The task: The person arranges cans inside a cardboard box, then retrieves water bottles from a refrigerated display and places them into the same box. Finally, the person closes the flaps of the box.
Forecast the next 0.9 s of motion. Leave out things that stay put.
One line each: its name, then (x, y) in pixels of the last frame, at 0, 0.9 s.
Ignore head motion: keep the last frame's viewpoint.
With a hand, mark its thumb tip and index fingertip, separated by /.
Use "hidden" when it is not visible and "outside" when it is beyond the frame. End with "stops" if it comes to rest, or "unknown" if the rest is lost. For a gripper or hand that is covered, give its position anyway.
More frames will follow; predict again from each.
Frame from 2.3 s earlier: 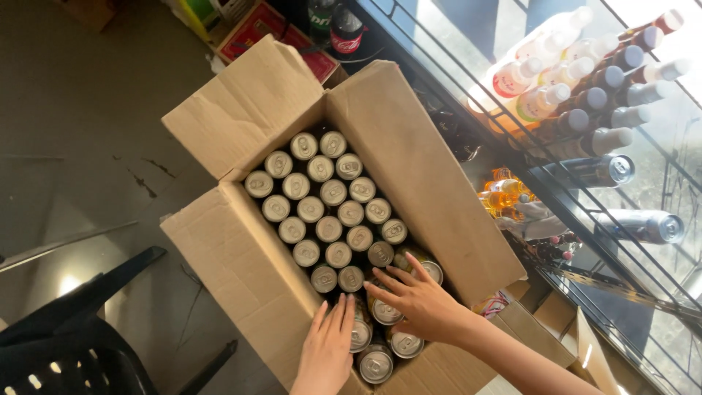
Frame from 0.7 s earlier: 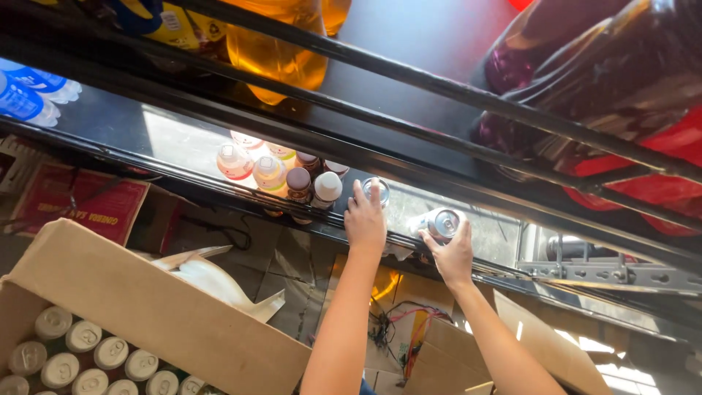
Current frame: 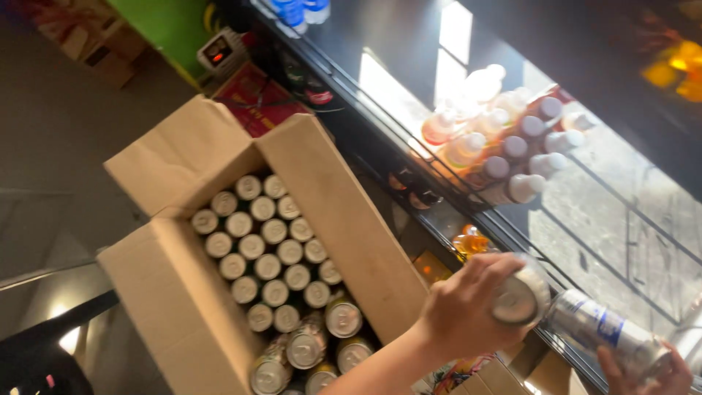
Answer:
tall silver and blue can: (513, 294) (238, 364)
tall silver and blue can: (603, 332) (253, 345)
left hand: (525, 324)/(517, 262) (261, 372)/(266, 337)
right hand: (612, 345)/(664, 347) (299, 364)/(274, 320)

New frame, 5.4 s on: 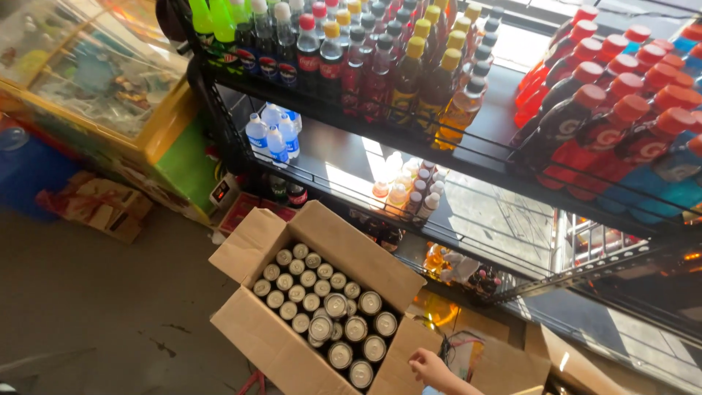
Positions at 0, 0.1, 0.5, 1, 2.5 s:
right hand: (410, 362)/(409, 362) (406, 361)/(405, 361) (409, 363)/(408, 363) (373, 329)/(370, 314) (384, 350)/(383, 343)

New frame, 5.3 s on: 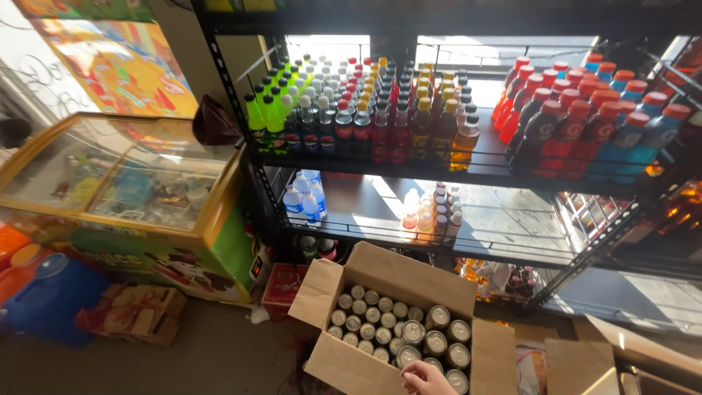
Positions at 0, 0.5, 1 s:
right hand: (406, 374)/(404, 376) (353, 362)/(353, 363) (343, 339)/(341, 341)

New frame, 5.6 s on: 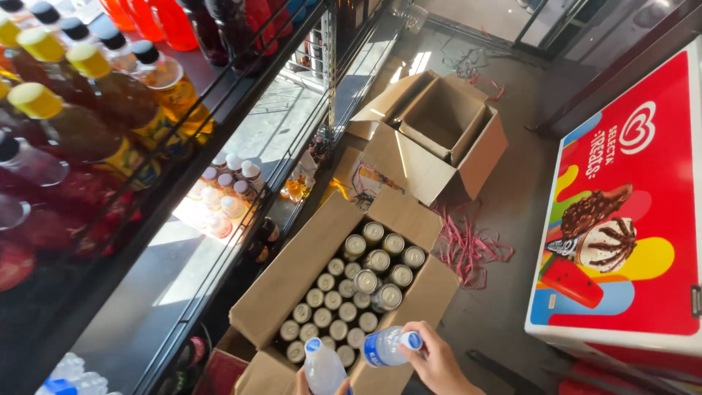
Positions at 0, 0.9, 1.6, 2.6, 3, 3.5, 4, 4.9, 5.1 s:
small clear bottle with blue label: (325, 370) (325, 344) (315, 341) (311, 340) (326, 326) (335, 314) (331, 319) stops
small clear bottle with blue label: (388, 347) (340, 320) (331, 316) (338, 304) (346, 299) (345, 293) (329, 299) (262, 322) (262, 322)
left hand: (348, 375)/(317, 354) (336, 333)/(314, 341) (327, 328)/(302, 355) (332, 335)/(292, 335) (343, 321)/(309, 328) (345, 310)/(318, 318) (279, 360)/(268, 351) (71, 389)/outside outside
right hand: (402, 346)/(405, 334) (341, 315)/(340, 302) (309, 304)/(317, 295) (343, 325)/(356, 301) (347, 315)/(361, 295) (358, 310)/(363, 285) (325, 322)/(319, 309) (190, 376)/(179, 366) (181, 378)/(172, 367)

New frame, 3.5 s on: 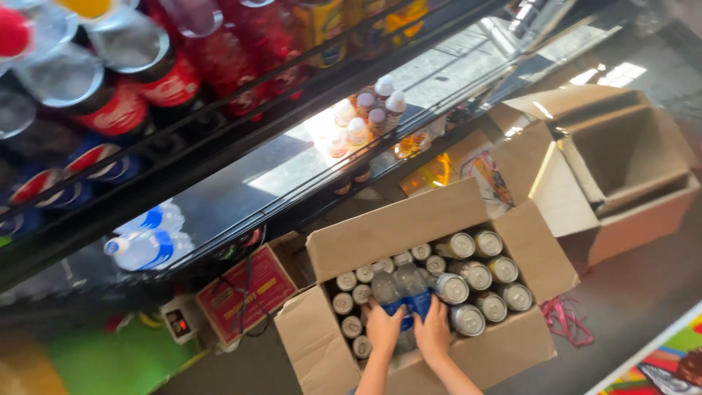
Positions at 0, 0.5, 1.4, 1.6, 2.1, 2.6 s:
large clear bottle with blue label: (149, 250) (149, 250) (130, 240) (132, 245) (125, 278) (248, 276)
left hand: (403, 306)/(372, 294) (331, 323)/(324, 307) (153, 230)/(92, 246) (150, 235)/(98, 251) (148, 277)/(73, 278) (159, 248)/(137, 237)
right hand: (415, 313)/(434, 293) (388, 313)/(389, 296) (252, 288)/(247, 274) (244, 285)/(241, 271) (170, 293)/(179, 246) (223, 307)/(258, 256)

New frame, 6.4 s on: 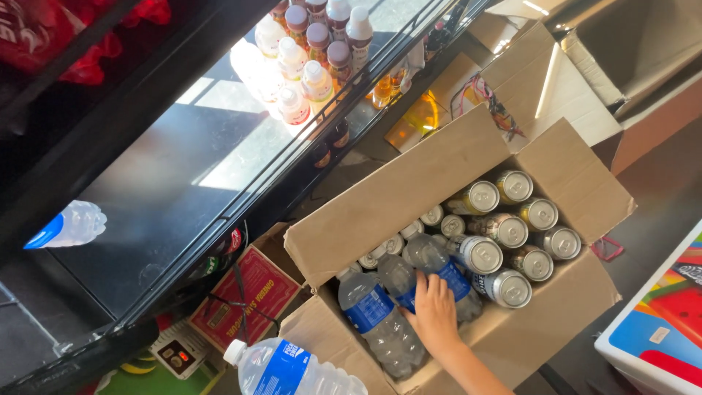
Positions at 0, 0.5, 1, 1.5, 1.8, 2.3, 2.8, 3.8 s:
small clear bottle with blue label: (404, 285) (400, 283) (462, 288) (514, 311) (507, 305) (490, 306) (488, 307) (507, 305)
large clear bottle with blue label: hidden hidden (384, 329) (412, 289) (407, 291) (407, 287) (408, 286) (417, 301)
right hand: (402, 308)/(419, 269) (395, 305)/(413, 273) (435, 310)/(470, 277) (479, 328)/(520, 294) (471, 323)/(508, 289) (456, 324)/(490, 289) (457, 324)/(490, 286) (477, 314)/(509, 283)

